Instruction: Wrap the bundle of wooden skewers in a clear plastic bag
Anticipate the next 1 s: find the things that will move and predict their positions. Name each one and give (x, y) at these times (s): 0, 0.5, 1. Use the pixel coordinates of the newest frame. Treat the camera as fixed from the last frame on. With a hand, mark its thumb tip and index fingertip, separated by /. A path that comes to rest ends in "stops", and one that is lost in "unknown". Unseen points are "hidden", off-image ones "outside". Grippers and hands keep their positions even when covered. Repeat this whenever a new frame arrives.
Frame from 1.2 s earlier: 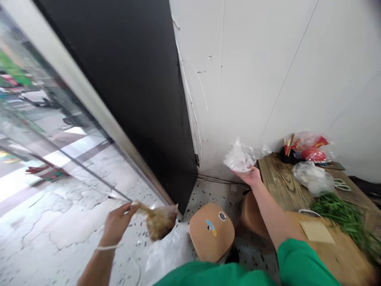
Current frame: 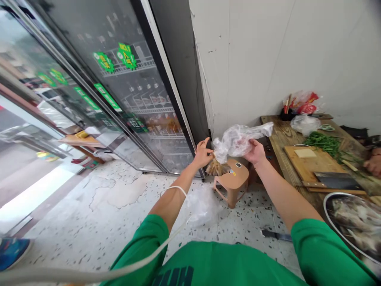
small bag of brown food: (215, 167) (191, 189) (170, 175)
clear plastic bag: (237, 140) (224, 154) (192, 161)
left hand: (213, 156)/(215, 155) (187, 163)/(190, 165) (167, 166)/(171, 168)

